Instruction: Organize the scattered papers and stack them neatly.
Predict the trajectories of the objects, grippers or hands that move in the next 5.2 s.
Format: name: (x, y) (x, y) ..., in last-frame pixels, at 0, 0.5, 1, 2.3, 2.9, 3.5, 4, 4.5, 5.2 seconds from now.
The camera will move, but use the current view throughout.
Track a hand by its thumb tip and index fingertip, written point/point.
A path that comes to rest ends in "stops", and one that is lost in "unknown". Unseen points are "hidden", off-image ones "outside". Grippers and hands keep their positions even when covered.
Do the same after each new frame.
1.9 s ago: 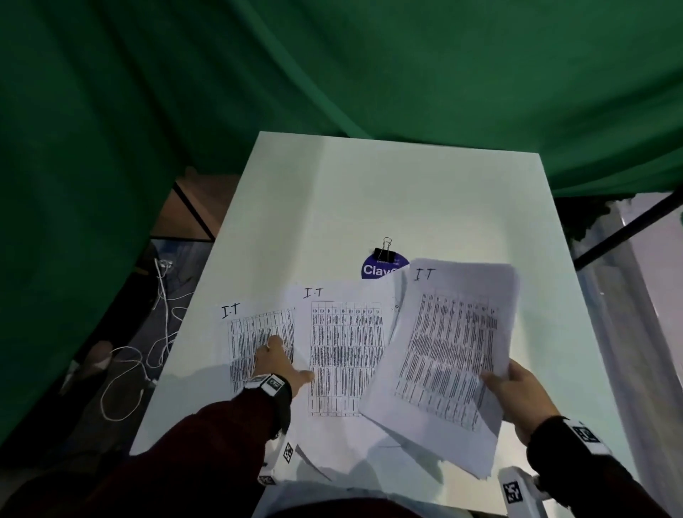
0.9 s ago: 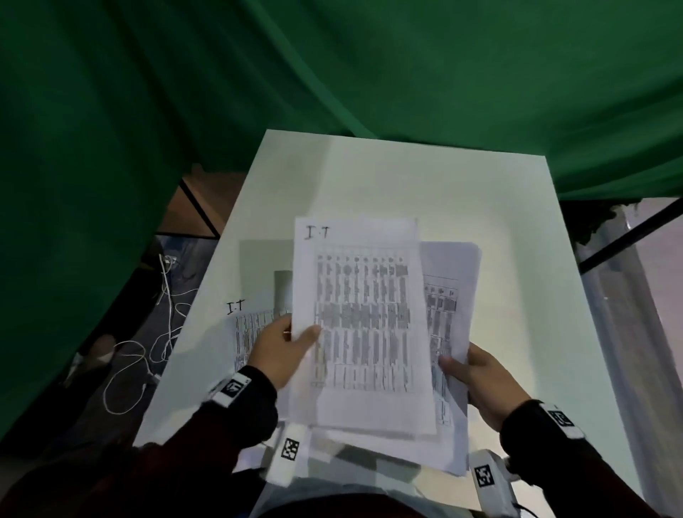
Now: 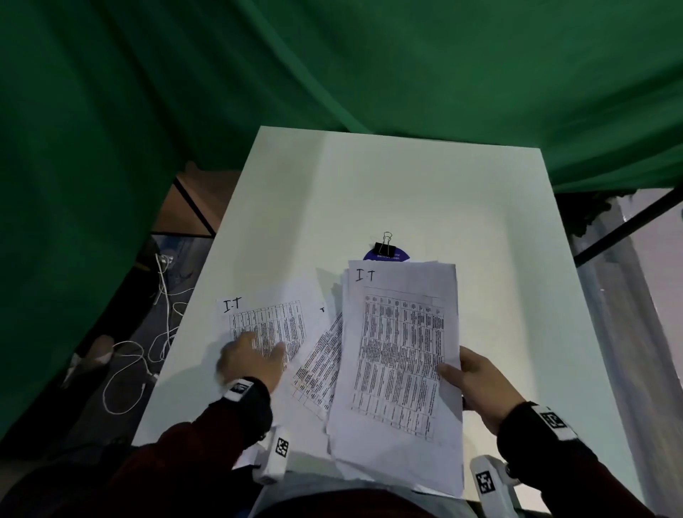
stack of printed papers: (398, 371) (402, 377) (404, 358) (303, 377) (321, 370) (321, 370) (345, 336) (353, 339) (322, 366)
printed sheet marked I.T: (272, 340) (248, 354) (291, 307) (301, 375) (319, 367) (322, 366) (345, 327) (307, 276) hidden
printed sheet marked I.T: hidden hidden hidden (429, 337) (452, 334) (447, 344) (520, 253) (378, 326) (322, 363)
printed sheet marked I.T: hidden hidden hidden hidden hidden hidden (457, 352) (457, 352) (446, 377)
left hand: (288, 344)/(259, 338) (239, 356)/(204, 351) (275, 291)/(272, 268) (279, 359)/(272, 348) (284, 353)/(283, 342) (284, 352)/(281, 343) (306, 327)/(305, 313) (324, 315)/(330, 305) (286, 350)/(285, 339)
right hand: (440, 366)/(429, 356) (442, 371)/(431, 360) (433, 354)/(425, 341) (397, 385)/(432, 363) (423, 373)/(441, 359) (472, 364)/(485, 362) (564, 305)/(571, 297) (409, 369)/(422, 354) (466, 385)/(476, 368)

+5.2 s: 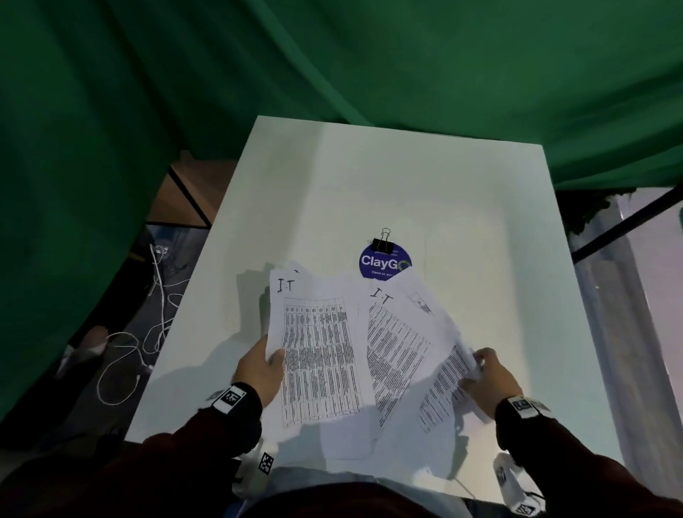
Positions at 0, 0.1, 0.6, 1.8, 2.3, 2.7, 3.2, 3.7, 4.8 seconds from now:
stack of printed papers: (318, 363) (320, 362) (322, 344) (355, 328) (341, 346) (294, 336) (309, 333) (347, 352) (461, 373)
printed sheet marked I.T: (318, 361) (320, 360) (324, 341) hidden hidden hidden hidden hidden hidden
printed sheet marked I.T: (443, 379) (445, 378) (470, 322) (378, 327) (341, 344) (291, 333) (310, 328) hidden hidden
printed sheet marked I.T: (393, 358) (393, 358) (393, 358) (393, 358) (393, 358) (384, 339) (469, 278) (365, 341) (505, 383)
left hand: (281, 348)/(281, 336) (283, 348)/(282, 337) (287, 327)/(287, 318) (321, 309)/(325, 294) (300, 325)/(295, 317) (256, 321)/(254, 313) (273, 319)/(272, 310) (310, 312)/(322, 315) (338, 361)/(313, 328)
right hand: (461, 384)/(471, 367) (467, 379)/(477, 377) (496, 348)/(507, 353) (434, 344)/(425, 339) (395, 348)/(409, 359) (397, 379)/(436, 356) (499, 316)/(502, 306) (396, 356)/(404, 341) (507, 396)/(507, 375)

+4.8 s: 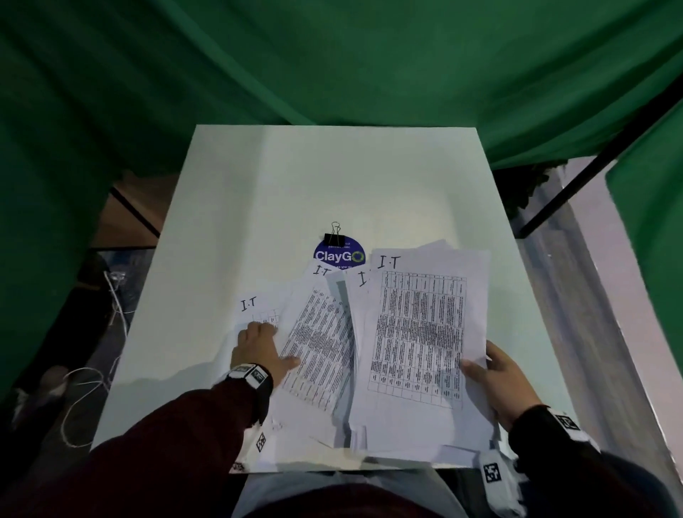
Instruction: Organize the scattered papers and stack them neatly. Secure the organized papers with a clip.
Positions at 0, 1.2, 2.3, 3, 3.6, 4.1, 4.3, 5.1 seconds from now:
stack of printed papers: (418, 350) (343, 325) (395, 348) (358, 337) (357, 258) (355, 288) (352, 271) (352, 295)
printed sheet marked I.T: (319, 350) (345, 324) (396, 346) (406, 306) hidden hidden hidden hidden
printed sheet marked I.T: (261, 315) (261, 315) (285, 369) (327, 329) (360, 264) (356, 294) (354, 279) (353, 298)
left hand: (300, 359)/(273, 330) (308, 331)/(297, 321) (259, 375)/(224, 354) (288, 311)/(276, 302) (302, 285)/(304, 280) (306, 289)/(291, 271) (300, 269)/(295, 252) (299, 305)/(289, 285)
right hand: (460, 365)/(460, 345) (385, 320)/(372, 308) (431, 362)/(424, 341) (395, 344)/(388, 322) (400, 290)/(401, 275) (397, 293)/(395, 280) (402, 282)/(401, 268) (392, 310)/(387, 291)

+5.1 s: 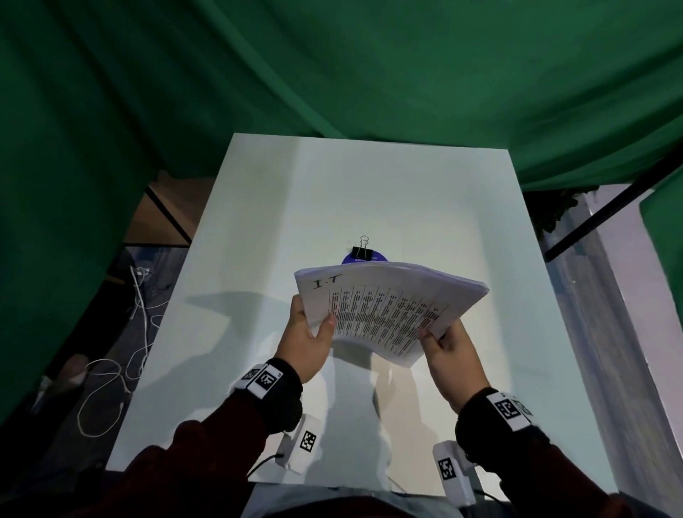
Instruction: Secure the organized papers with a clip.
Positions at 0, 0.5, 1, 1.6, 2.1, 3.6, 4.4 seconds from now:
stack of printed papers: (384, 312) (344, 298) (287, 302) (324, 316) (368, 352) (355, 360) (362, 339)
printed sheet marked I.T: (384, 315) (342, 293) (282, 297) (323, 313) (370, 354) (354, 368) (363, 340)
black binder clip: (363, 252) (358, 249) (355, 247) (406, 307) (475, 272) (349, 237) (357, 259)
left hand: (331, 318)/(322, 297) (300, 295)/(301, 284) (249, 307)/(245, 291) (286, 314)/(278, 294) (320, 340)/(322, 317) (302, 362)/(294, 329) (317, 336)/(311, 342)
right hand: (423, 330)/(421, 311) (394, 297)/(374, 282) (363, 246)/(360, 244) (414, 307)/(420, 312) (484, 268)/(485, 252) (407, 379)/(403, 360) (399, 355)/(406, 358)

